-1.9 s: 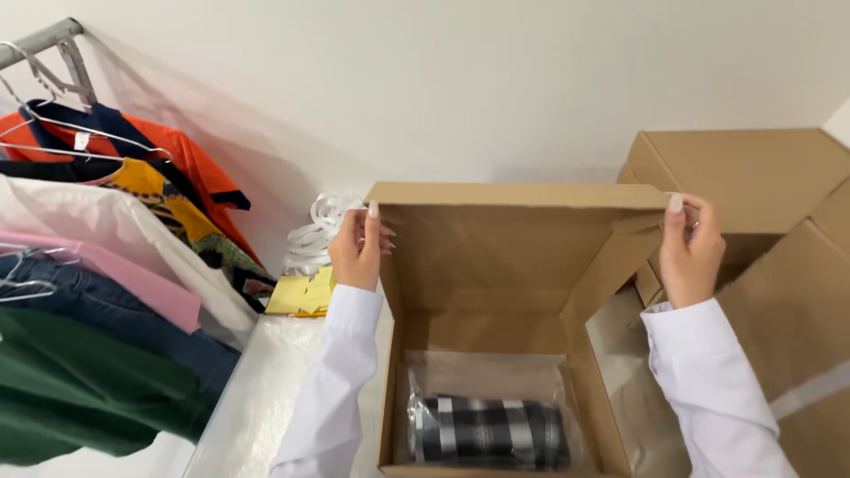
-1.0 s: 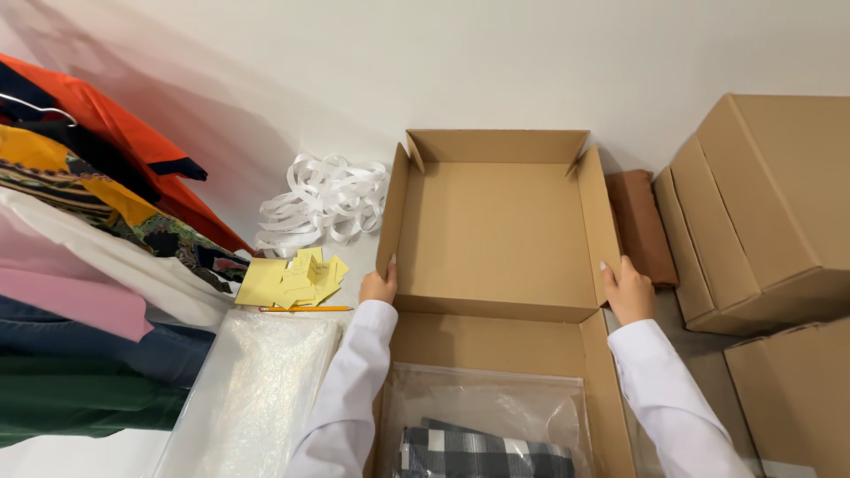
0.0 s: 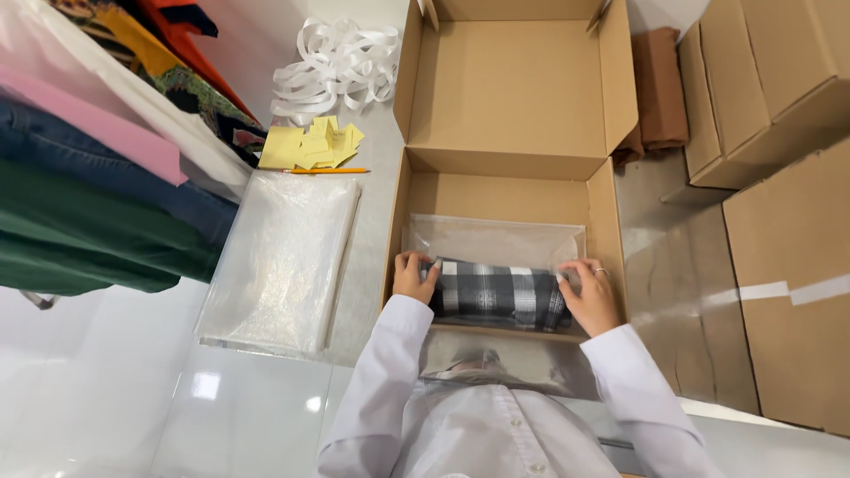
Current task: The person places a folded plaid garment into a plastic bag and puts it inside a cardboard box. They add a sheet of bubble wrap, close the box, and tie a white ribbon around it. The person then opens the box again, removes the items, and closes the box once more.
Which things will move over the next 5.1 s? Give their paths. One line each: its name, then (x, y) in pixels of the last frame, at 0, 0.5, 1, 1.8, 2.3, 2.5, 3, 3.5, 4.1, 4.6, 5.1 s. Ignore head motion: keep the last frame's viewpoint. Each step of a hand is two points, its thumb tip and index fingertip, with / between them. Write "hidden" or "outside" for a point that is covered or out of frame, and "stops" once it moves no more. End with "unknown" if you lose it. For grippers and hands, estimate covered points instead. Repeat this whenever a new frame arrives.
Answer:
clear plastic zip bag: (494, 272) (493, 274) (493, 272) (526, 212) (516, 253) (517, 246) (516, 261) (499, 268) (520, 268) (515, 252) (516, 255)
folded black and white plaid garment: (498, 295) (498, 297) (498, 295) (515, 239) (504, 257) (502, 258) (516, 272) (493, 274) (520, 280) (485, 266) (487, 280)
left hand: (438, 263)/(428, 262) (446, 272)/(423, 270) (446, 275)/(419, 261) (444, 236)/(417, 210) (425, 233)/(418, 225) (422, 218)/(423, 214) (486, 240)/(488, 223) (558, 256)/(560, 241) (465, 277)/(467, 251) (451, 249)/(469, 229) (440, 234)/(449, 200)
right hand: (560, 279)/(563, 267) (560, 276)/(585, 278) (562, 276)/(580, 264) (612, 239)/(618, 224) (625, 269)/(622, 244) (633, 242)/(637, 233) (636, 238)/(635, 236) (626, 247)/(625, 244) (591, 251)/(582, 253) (480, 238)/(481, 231) (491, 263)/(490, 285)

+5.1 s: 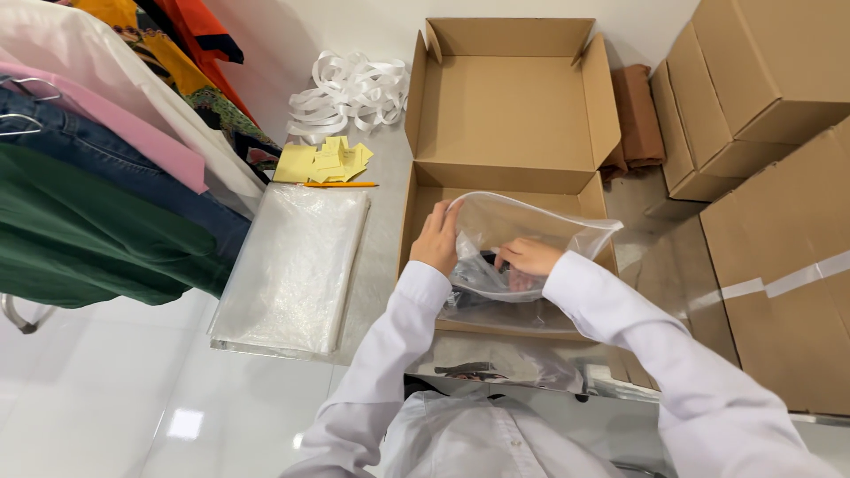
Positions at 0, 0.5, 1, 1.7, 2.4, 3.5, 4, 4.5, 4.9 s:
clear plastic zip bag: (518, 259) (510, 252) (571, 199) (591, 225) (501, 203) (500, 209) (499, 236) (505, 239) (497, 258)
folded black and white plaid garment: (494, 279) (484, 276) (531, 203) (613, 232) (712, 272) (667, 281) stops
left hand: (452, 233)/(460, 201) (455, 239)/(460, 222) (498, 235)/(469, 216) (449, 186)/(453, 192) (371, 192)/(378, 200) (374, 235)/(367, 242) (381, 268)/(378, 268) (361, 254)/(353, 263) (370, 236)/(370, 246)
right hand: (498, 260)/(497, 282) (489, 287)/(472, 250) (502, 248)/(515, 224) (586, 212)/(629, 197) (707, 247)/(720, 236) (625, 257)/(629, 255) (629, 286)/(631, 289) (641, 295)/(642, 304) (613, 261)/(615, 265)

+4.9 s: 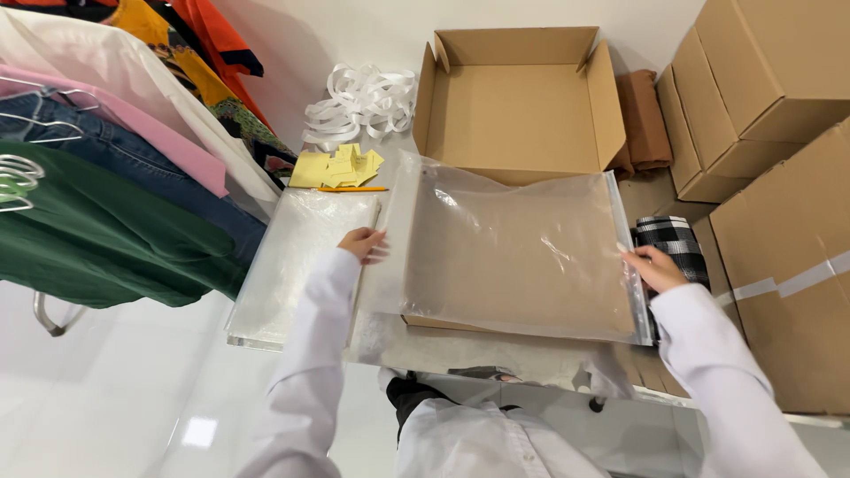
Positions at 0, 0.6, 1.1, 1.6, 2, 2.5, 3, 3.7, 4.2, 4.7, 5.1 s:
clear plastic zip bag: (507, 250) (504, 276) (502, 271) (509, 262) (500, 281) (503, 255) (526, 233) (501, 255) (492, 260) (496, 257) (501, 245)
left hand: (386, 229)/(386, 239) (394, 227)/(391, 228) (399, 190)/(395, 191) (389, 173)/(390, 180) (395, 244)/(393, 246) (395, 247)/(385, 251) (431, 207)/(422, 190) (394, 220)/(388, 223) (387, 229)/(386, 231) (430, 203)/(428, 212) (476, 181)/(499, 205)
right hand: (621, 251)/(624, 256) (610, 244)/(613, 243) (617, 219)/(621, 218) (634, 182)/(640, 183) (621, 278)/(624, 272) (616, 247)/(627, 249) (633, 227)/(641, 221) (563, 250)/(554, 221) (472, 245)/(482, 252) (475, 251)/(474, 257) (507, 247)/(489, 262)

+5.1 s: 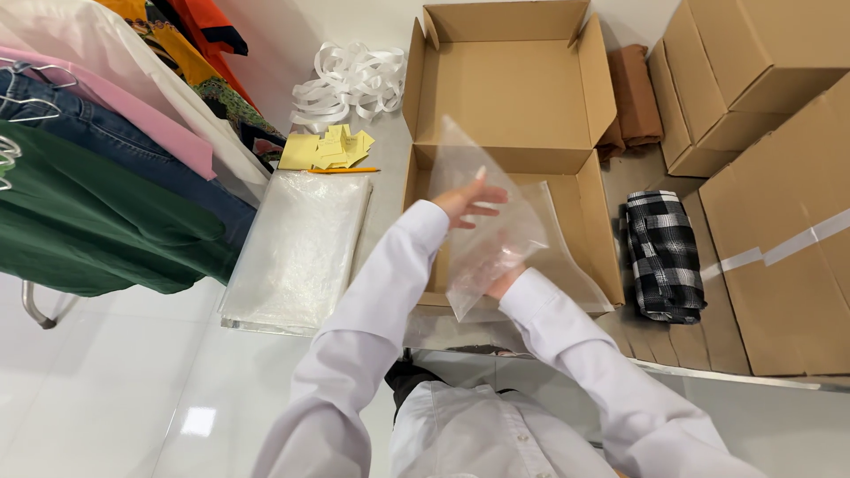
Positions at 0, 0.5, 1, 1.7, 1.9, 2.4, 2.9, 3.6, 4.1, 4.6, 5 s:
clear plastic zip bag: (507, 232) (514, 233) (527, 235) (523, 246) (520, 244) (514, 245) (399, 229) (336, 249) stops
left hand: (483, 166)/(505, 191) (504, 326)/(510, 269) (471, 260)/(459, 236) (492, 294)/(476, 283) (469, 248)/(449, 244) (475, 243)/(465, 232) (336, 229)/(329, 219) (287, 242)/(285, 244) (283, 240)/(282, 247) (318, 192)/(318, 173) (319, 201)/(322, 183)
right hand: (513, 234)/(493, 249) (572, 206)/(570, 204) (558, 229)/(566, 231) (563, 266)/(574, 248) (565, 261)/(583, 238) (561, 244)/(564, 242) (451, 226)/(463, 208) (386, 253)/(394, 251) (375, 247)/(387, 255) (324, 203)/(332, 181) (319, 213)/(331, 184)

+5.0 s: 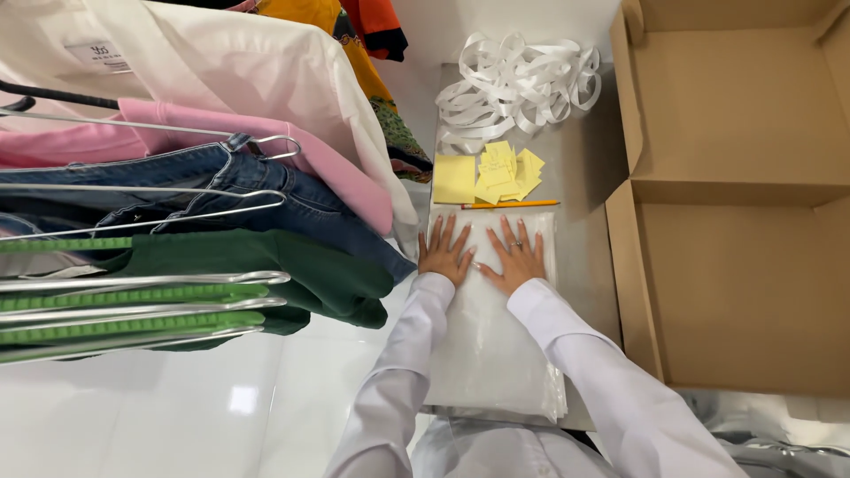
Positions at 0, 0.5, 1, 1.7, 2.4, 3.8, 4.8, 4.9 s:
cardboard box with hinged lid: (737, 197) (737, 197) (737, 197) (737, 197) (737, 197) (737, 197) (705, 207) (702, 206)
clear plastic zip bag: (494, 312) (494, 307) (491, 309) (491, 312) (491, 311) (502, 311) (470, 296) (470, 296)
left hand: (473, 250)/(470, 225) (474, 246)/(467, 219) (467, 244)/(460, 218) (452, 313)/(443, 286) (450, 311)/(444, 283) (455, 253)/(450, 231) (590, 121)/(575, 139) (592, 120)/(575, 140)
right hand: (478, 266)/(486, 229) (523, 246)/(532, 219) (513, 298)/(523, 267) (518, 298)/(524, 268) (508, 352)/(517, 318) (517, 271)/(534, 241) outside outside

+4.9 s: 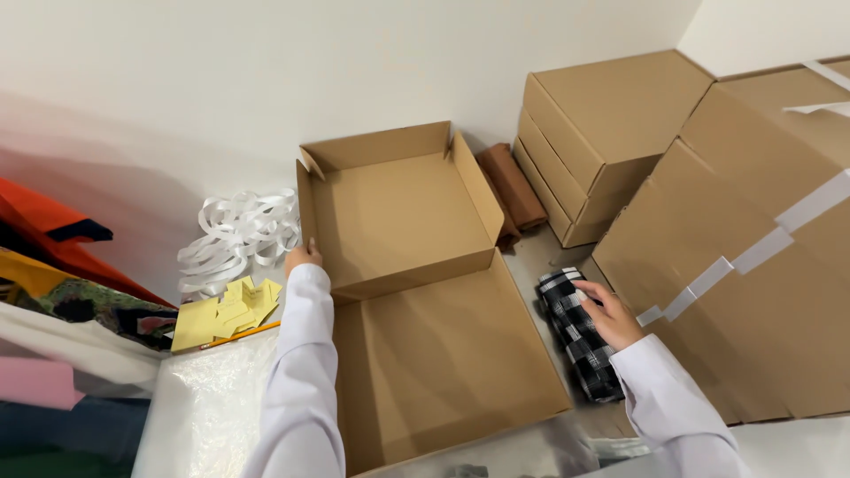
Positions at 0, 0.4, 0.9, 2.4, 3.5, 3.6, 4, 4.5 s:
cardboard box with hinged lid: (418, 281) (418, 261) (434, 315) (415, 330) (438, 207) (452, 168) (540, 102) (620, 83)
left hand: (312, 238)/(312, 255) (316, 267)/(311, 257) (323, 296)/(312, 290) (297, 413)/(294, 400) (337, 301)/(344, 308) (365, 258)/(369, 271) (493, 145)/(456, 167) (589, 154)/(549, 132)
right hand: (582, 296)/(575, 284) (538, 248)/(556, 223) (504, 258)/(513, 261) (520, 368)/(525, 327) (562, 288)/(597, 252) (582, 277)/(624, 239) (616, 246)/(646, 218) (630, 221)/(634, 203)

